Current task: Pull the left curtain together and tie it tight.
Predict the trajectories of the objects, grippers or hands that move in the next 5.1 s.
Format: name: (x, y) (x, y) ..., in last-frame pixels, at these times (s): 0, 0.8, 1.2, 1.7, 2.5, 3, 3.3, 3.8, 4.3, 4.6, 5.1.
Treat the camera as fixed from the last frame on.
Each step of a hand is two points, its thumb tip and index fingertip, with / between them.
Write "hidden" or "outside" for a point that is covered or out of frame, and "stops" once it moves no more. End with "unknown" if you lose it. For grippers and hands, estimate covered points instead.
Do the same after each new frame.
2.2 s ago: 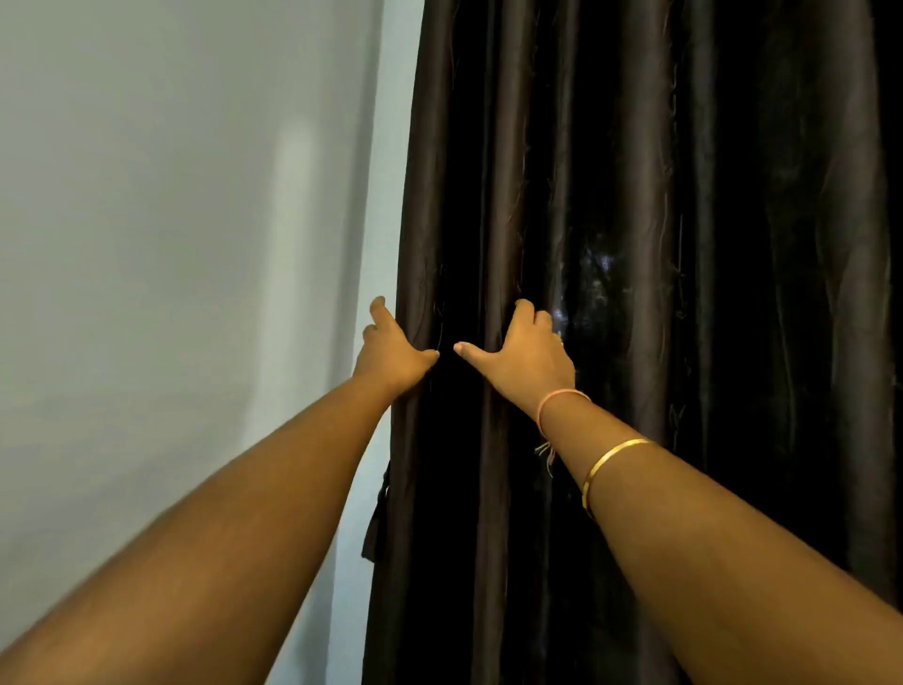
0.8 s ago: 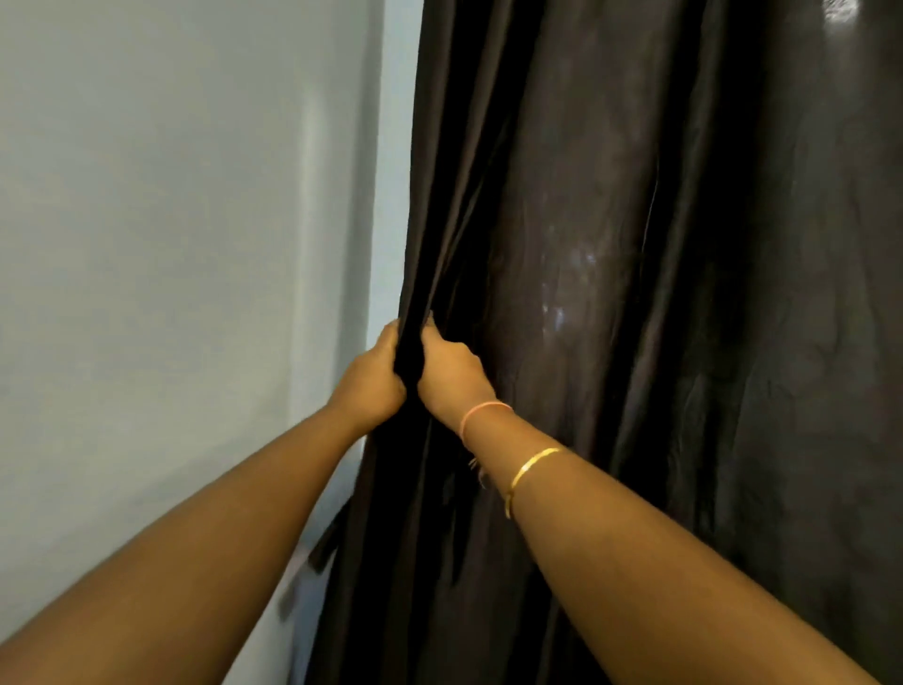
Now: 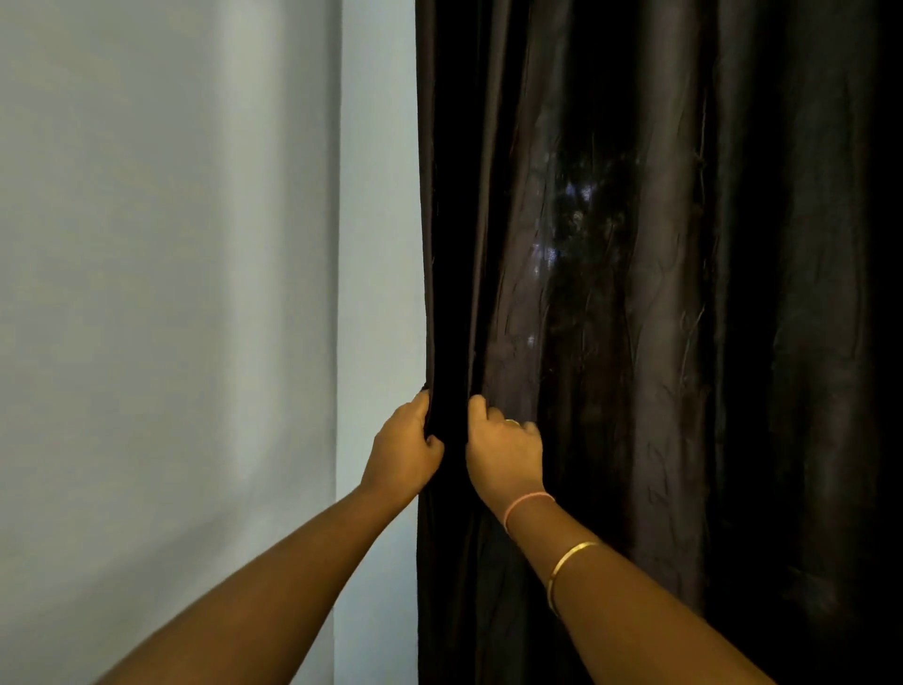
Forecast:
dark brown curtain: (607, 339) (611, 349) (654, 320) (675, 228) (614, 102) (524, 166) (579, 197) (600, 281) (604, 312) (606, 327) (589, 343)
left hand: (443, 426)/(440, 389) (445, 446)/(453, 411) (488, 425)/(478, 384) (505, 342)/(484, 245) (411, 199)/(411, 192) (349, 234)/(361, 203) (439, 297)/(442, 264) (458, 388)/(451, 360) (453, 398)/(447, 376) (438, 404)/(444, 397) (447, 412)/(446, 408)
right hand: (475, 442)/(475, 414) (431, 483)/(434, 468) (485, 450)/(465, 459) (622, 246)/(629, 204) (470, 216)/(451, 132) (393, 231)/(385, 151) (506, 300)/(501, 213) (472, 410)/(467, 397) (441, 442)/(438, 408) (441, 438)/(447, 427) (447, 429)/(454, 428)

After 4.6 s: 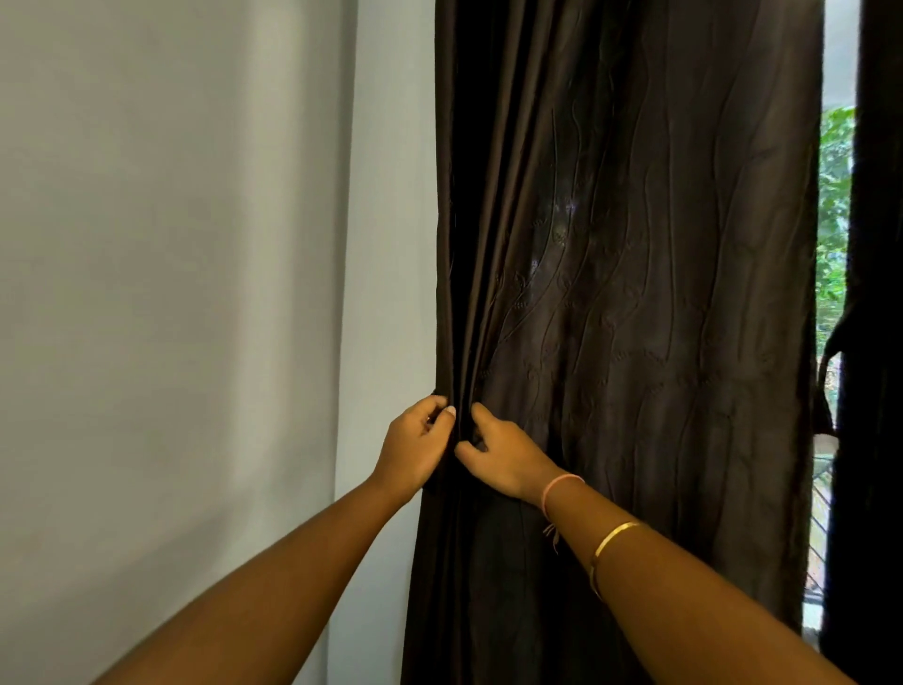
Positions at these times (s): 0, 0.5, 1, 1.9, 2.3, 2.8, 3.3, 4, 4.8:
dark brown curtain: (614, 339) (597, 353) (586, 366) (613, 357) (606, 319) (610, 241) (628, 197) (537, 187) (503, 255)
left hand: (450, 409)/(455, 403) (460, 417)/(458, 413) (445, 414)/(444, 427) (466, 411)/(459, 386) (497, 405)/(500, 336) (509, 312)/(468, 229) (526, 274)/(519, 261) (467, 271)/(474, 272) (467, 299)/(463, 282)
right hand: (453, 443)/(458, 432) (458, 433)/(464, 433) (466, 441)/(478, 444) (497, 398)/(497, 385) (580, 295)/(585, 252) (638, 228)/(660, 171) (730, 197)/(796, 117) (549, 205)/(551, 189) (501, 257)/(508, 255)

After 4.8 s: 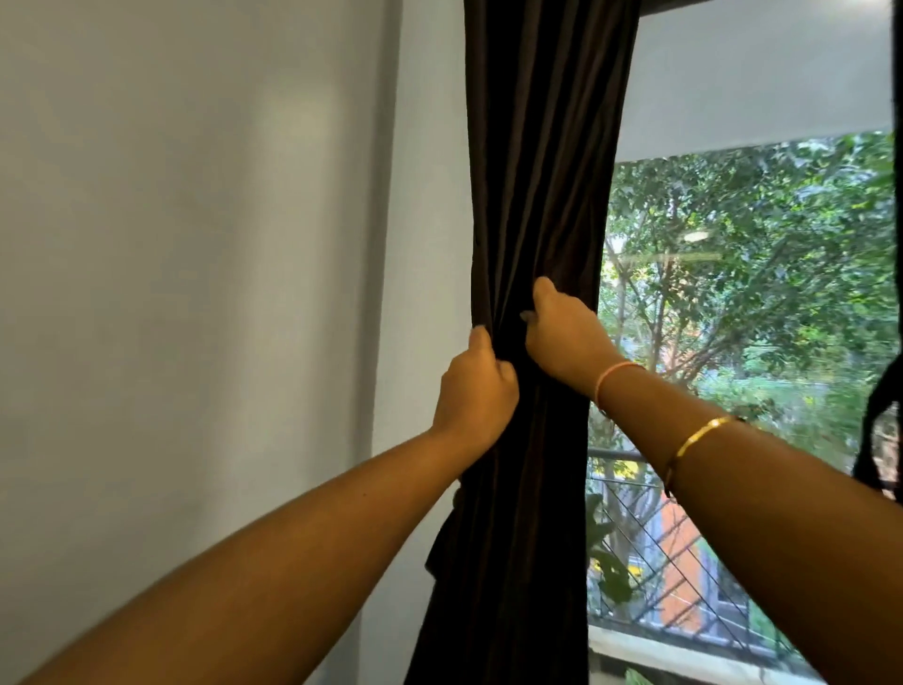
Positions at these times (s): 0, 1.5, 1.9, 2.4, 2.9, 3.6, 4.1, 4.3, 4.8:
dark brown curtain: (529, 311) (569, 440) (557, 449) (554, 451) (559, 461) (547, 485) (543, 487) (547, 490) (538, 477)
dark brown tieback strap: (477, 480) (477, 480) (477, 480) (477, 480) (477, 480) (477, 480) (477, 480) (452, 521) hidden
left hand: (494, 356)/(491, 338) (539, 485)/(529, 473) (534, 502)/(519, 475) (534, 498)/(519, 475) (527, 501)/(520, 475) (525, 506)/(518, 480) (519, 512)/(530, 492) (527, 512)/(514, 492) (557, 481)/(541, 477)
right hand: (528, 313)/(534, 311) (545, 520)/(543, 491) (548, 514)/(548, 500) (549, 514)/(555, 526) (539, 515)/(542, 510) (539, 520)/(539, 520) (538, 530)/(545, 526) (539, 534)/(544, 532) (524, 530)/(521, 522)

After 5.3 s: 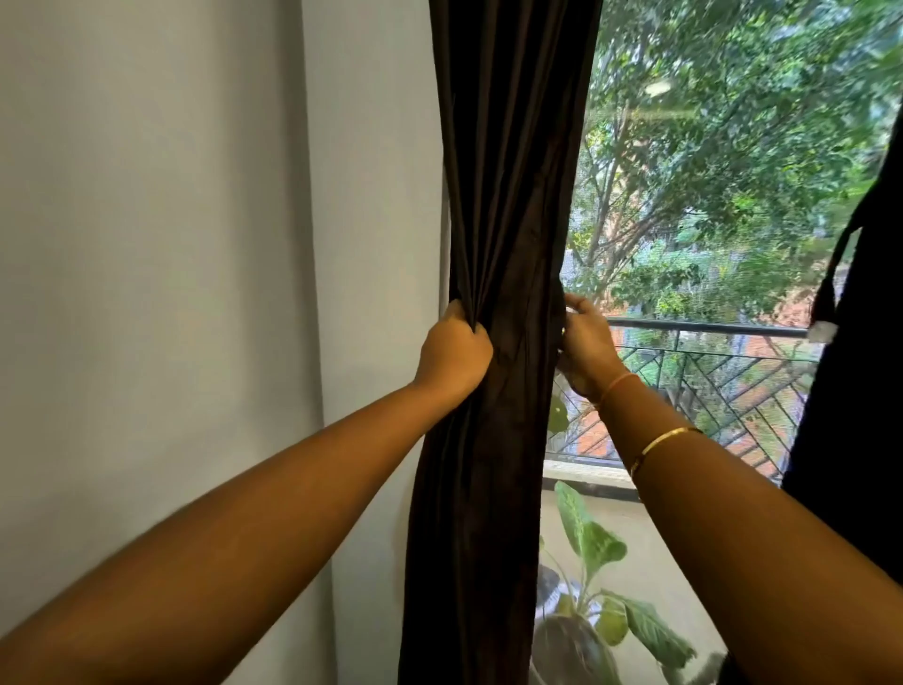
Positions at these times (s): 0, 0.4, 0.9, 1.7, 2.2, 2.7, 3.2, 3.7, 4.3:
dark brown curtain: (501, 318) (498, 317) (515, 317) (487, 302) (485, 312) (500, 320) (496, 310) (491, 293) (483, 324)
dark brown tieback strap: hidden hidden hidden (496, 336) (490, 355) (503, 364) (502, 358) (501, 338) (493, 342)
left hand: (472, 316)/(472, 302) (470, 312)/(482, 310) (494, 325)/(508, 334) (489, 314)/(448, 327) (474, 330)/(501, 368) (495, 336)/(525, 363) (523, 350)/(536, 342) (507, 334)/(490, 334) (493, 329)/(488, 322)
right hand: (551, 313)/(544, 296) (507, 328)/(489, 327) (558, 304)/(544, 308) (525, 325)/(526, 342) (503, 328)/(497, 347) (505, 351)/(510, 377) (478, 324)/(516, 352) (504, 328)/(509, 334) (499, 341)/(506, 346)

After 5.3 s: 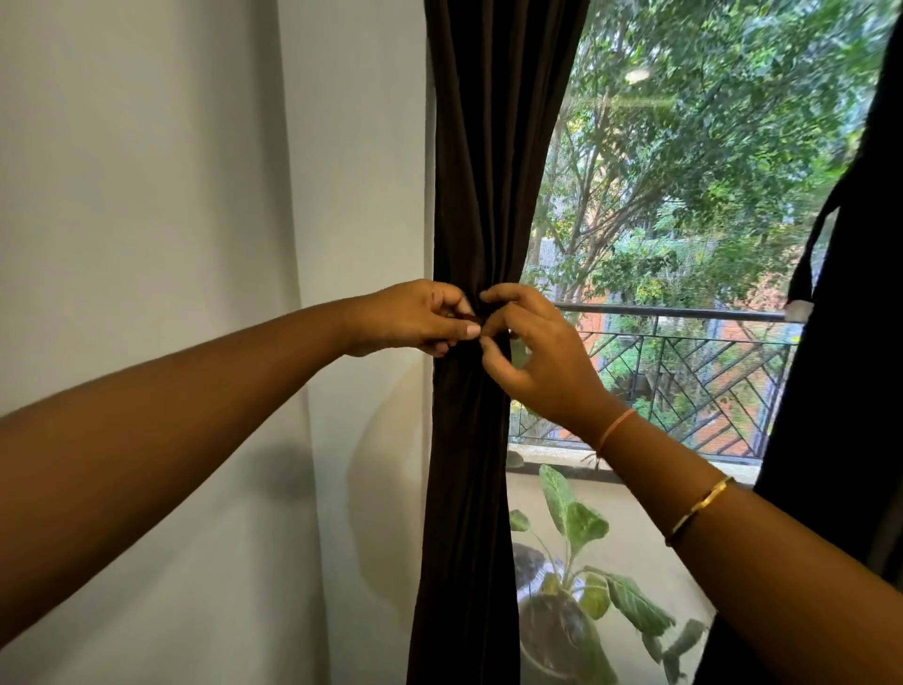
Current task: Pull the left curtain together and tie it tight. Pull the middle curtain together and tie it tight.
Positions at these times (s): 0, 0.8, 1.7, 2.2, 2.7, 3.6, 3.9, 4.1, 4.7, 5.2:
dark brown curtain: (476, 304) (471, 253) (453, 266) (451, 262) (449, 290) outside stops
dark brown curtain: (849, 353) (849, 353) (849, 353) (849, 353) (849, 353) outside outside outside outside outside
dark brown tieback strap: (478, 322) (467, 290) (468, 291) (466, 294) (469, 315) (430, 311) (430, 311) (430, 311) hidden hidden
dark tieback strap with white ends: (811, 251) (811, 251) (811, 251) (811, 251) (811, 251) outside outside outside (836, 200) (892, 128)
left hand: (479, 329)/(477, 332) (467, 298)/(456, 287) (460, 302)/(459, 294) (455, 300)/(448, 277) (429, 318)/(417, 325) (882, 228)/(878, 209) outside outside (847, 106)/(784, 93) outside
right hand: (485, 336)/(486, 330) (458, 274)/(462, 293) (475, 271)/(476, 289) (471, 281)/(481, 282) (495, 294)/(499, 311) (901, 212)/(888, 207) outside outside outside outside

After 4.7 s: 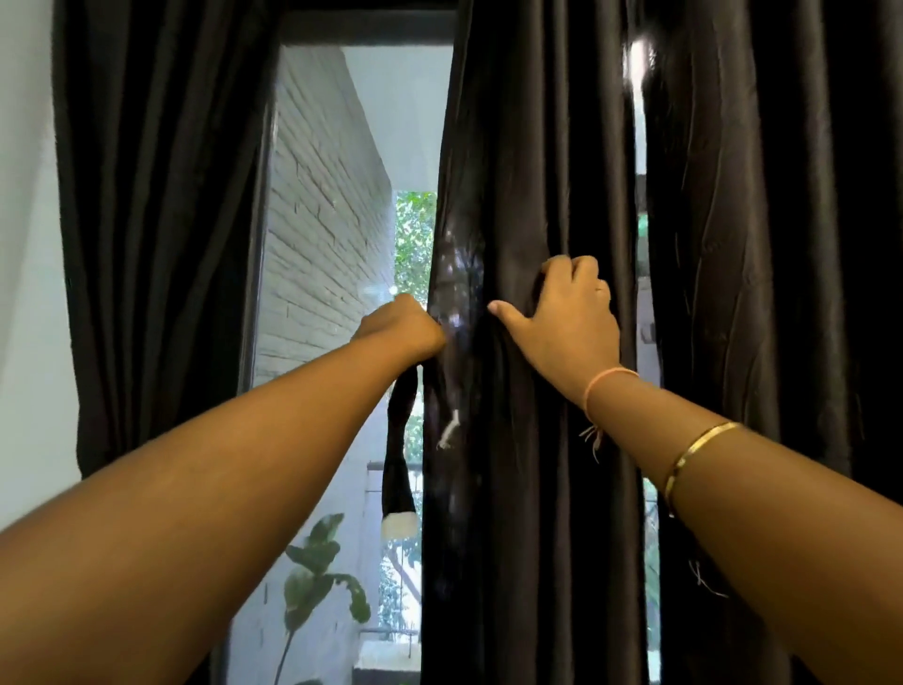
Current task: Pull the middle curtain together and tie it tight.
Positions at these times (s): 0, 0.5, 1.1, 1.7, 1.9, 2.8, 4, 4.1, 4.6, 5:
dark brown curtain: (533, 353) (461, 247) (427, 259) (438, 271) (444, 259) (473, 238) (494, 275) (490, 275) (482, 284) (500, 285)
dark tieback strap with white ends: (404, 417) (350, 370) (380, 379) stops
left hand: (442, 332)/(407, 319) (419, 254)/(422, 236) (409, 281)/(417, 206) (431, 303)/(447, 292) (444, 259)/(448, 269) (448, 216)/(448, 221) (474, 245)/(485, 204) (471, 236)/(484, 192) (477, 256)/(490, 231) (486, 262)/(483, 239)
right hand: (496, 300)/(551, 267) (445, 255)/(456, 240) (426, 291)/(430, 269) (427, 326)/(436, 310) (427, 326)/(415, 300) (465, 253)/(465, 229) (556, 214)/(579, 195) (514, 235)/(518, 212) (470, 274)/(470, 220) (553, 225)/(552, 188)

